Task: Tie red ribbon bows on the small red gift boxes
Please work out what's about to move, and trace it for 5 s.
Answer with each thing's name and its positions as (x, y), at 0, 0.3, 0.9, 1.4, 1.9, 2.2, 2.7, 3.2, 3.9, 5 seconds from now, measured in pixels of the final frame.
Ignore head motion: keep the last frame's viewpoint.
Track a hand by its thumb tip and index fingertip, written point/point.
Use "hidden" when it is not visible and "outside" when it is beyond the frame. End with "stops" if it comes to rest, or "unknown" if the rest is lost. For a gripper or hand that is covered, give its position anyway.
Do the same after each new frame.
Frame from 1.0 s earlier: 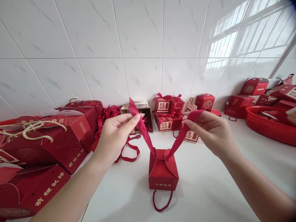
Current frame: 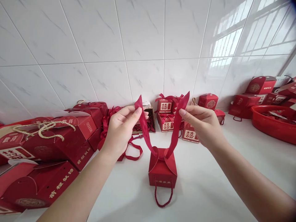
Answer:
red satin ribbon: (161, 157) (162, 154) (165, 115) (159, 124) (163, 124) (162, 130) (162, 156) (162, 156) (163, 157) (163, 150)
left hand: (143, 108)/(145, 109) (140, 104)/(141, 106) (167, 114)/(158, 98) (157, 119)/(158, 112) (161, 127)/(165, 117) (147, 132)/(154, 127) (117, 157)/(125, 163) (154, 155)/(149, 154) (154, 159)/(139, 161) (160, 149)/(157, 140)
right hand: (181, 111)/(178, 111) (189, 106)/(186, 108) (170, 115)/(169, 121) (173, 122)/(162, 129) (171, 125)/(165, 125) (185, 127)/(183, 133) (211, 154)/(214, 159) (172, 159)/(177, 168) (179, 157)/(185, 163) (165, 153)/(163, 155)

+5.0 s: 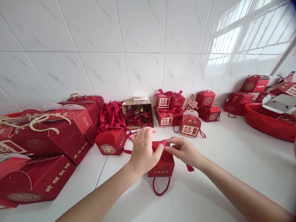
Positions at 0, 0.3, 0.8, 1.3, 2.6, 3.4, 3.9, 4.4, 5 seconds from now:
small red gift box with gold emblem: (162, 162) (162, 162) (162, 162) (160, 160) (159, 163) (155, 161) (159, 162) stops
red satin ribbon: (163, 144) (163, 145) (158, 146) (162, 140) (157, 149) (156, 150) (160, 156) (158, 159) (158, 163)
left hand: (160, 143)/(157, 134) (157, 146)/(154, 139) (153, 147)/(144, 154) (162, 122)/(168, 128) (154, 148)/(155, 146) (152, 148)/(151, 151) (153, 153)/(153, 155) (153, 155)/(156, 155) (151, 155)/(154, 157)
right hand: (164, 147)/(162, 149) (163, 143)/(162, 149) (160, 146)/(160, 151) (159, 148)/(162, 157) (157, 150)/(156, 155) (162, 161)/(153, 154) (181, 190)/(185, 189) (162, 150)/(163, 150) (168, 156)/(151, 161)

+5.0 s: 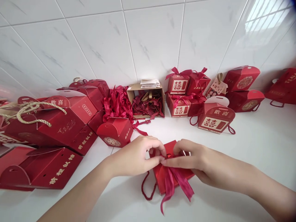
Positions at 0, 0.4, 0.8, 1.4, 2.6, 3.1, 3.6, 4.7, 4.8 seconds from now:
small red gift box with gold emblem: (172, 170) (169, 169) (169, 169) (169, 171) (172, 172) (172, 169) (172, 172) (181, 92) (181, 92)
red satin ribbon: (170, 171) (172, 173) (172, 168) (171, 160) (172, 165) (172, 164) (171, 163) (179, 83) (181, 83)
left hand: (160, 158)/(165, 161) (163, 152)/(161, 152) (164, 155)/(155, 160) (171, 151)/(157, 158) (174, 161)/(154, 161) (173, 162)/(165, 166) (171, 158)/(167, 155) (161, 153)/(156, 134) (161, 153)/(156, 134)
right hand: (185, 163)/(161, 169) (182, 169)/(160, 174) (180, 174)/(163, 174) (178, 153)/(175, 151) (179, 146)/(184, 143) (184, 151)/(190, 150) (183, 154)/(174, 148) (180, 87)/(177, 77) (190, 75)/(189, 64)

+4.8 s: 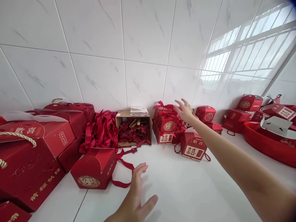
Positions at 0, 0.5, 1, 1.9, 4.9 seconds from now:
small red gift box with double-happiness label: (194, 146) (194, 146) (194, 146) (174, 165) (165, 176)
left hand: (152, 192)/(146, 167) (151, 188)/(146, 167) (150, 186)/(146, 168) (133, 172)/(135, 169) outside
right hand: (174, 110)/(173, 102) (173, 111)/(174, 109) (190, 120)/(188, 119) (177, 159)/(171, 158) (217, 130)/(221, 127)

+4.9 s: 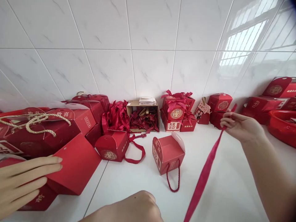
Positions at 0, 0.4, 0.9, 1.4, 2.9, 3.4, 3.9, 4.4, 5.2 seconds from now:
small red gift box with double-happiness label: (168, 154) (154, 159) (151, 164) (154, 168) (154, 163) (153, 169) (151, 171) (150, 174) (155, 177)
red satin ribbon: (205, 173) (190, 176) (188, 181) (188, 182) (177, 171) (171, 178) (172, 183) (171, 183) (175, 189)
left hand: outside (156, 157)/(148, 137) (149, 154)/(151, 155) (152, 158)/(155, 159) (146, 148)/(137, 127) (149, 155)/(144, 140) (145, 154)/(144, 144) (145, 158)/(145, 146) (149, 158)/(148, 150)
right hand: (226, 116)/(231, 112) (174, 147)/(170, 148) (170, 152)/(170, 163) (168, 156)/(175, 168) (178, 128)/(177, 140) (164, 134)/(160, 142) (148, 147)/(152, 155) (147, 150)/(149, 158) (148, 154)/(154, 162)

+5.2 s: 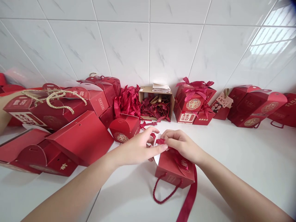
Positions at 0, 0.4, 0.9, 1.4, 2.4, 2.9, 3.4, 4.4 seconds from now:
small red gift box with double-happiness label: (174, 165) (181, 164) (185, 164) (185, 162) (176, 159) (177, 159) (182, 157) (182, 157)
red satin ribbon: (194, 179) (193, 167) (200, 168) (199, 153) (183, 152) (182, 151) (191, 147) (205, 140)
left hand: (166, 144)/(162, 136) (161, 142)/(164, 148) (162, 149)/(159, 156) (167, 140)/(163, 143) (157, 152)/(142, 147) (160, 152)/(147, 149) (155, 149)/(148, 150) (151, 108)/(148, 114)
right hand: (164, 141)/(170, 149) (168, 145)/(174, 152) (169, 145)/(172, 153) (209, 158)/(201, 151) (215, 155)/(214, 163) (209, 157)/(211, 165) (217, 157)/(214, 160) (248, 129)/(245, 127)

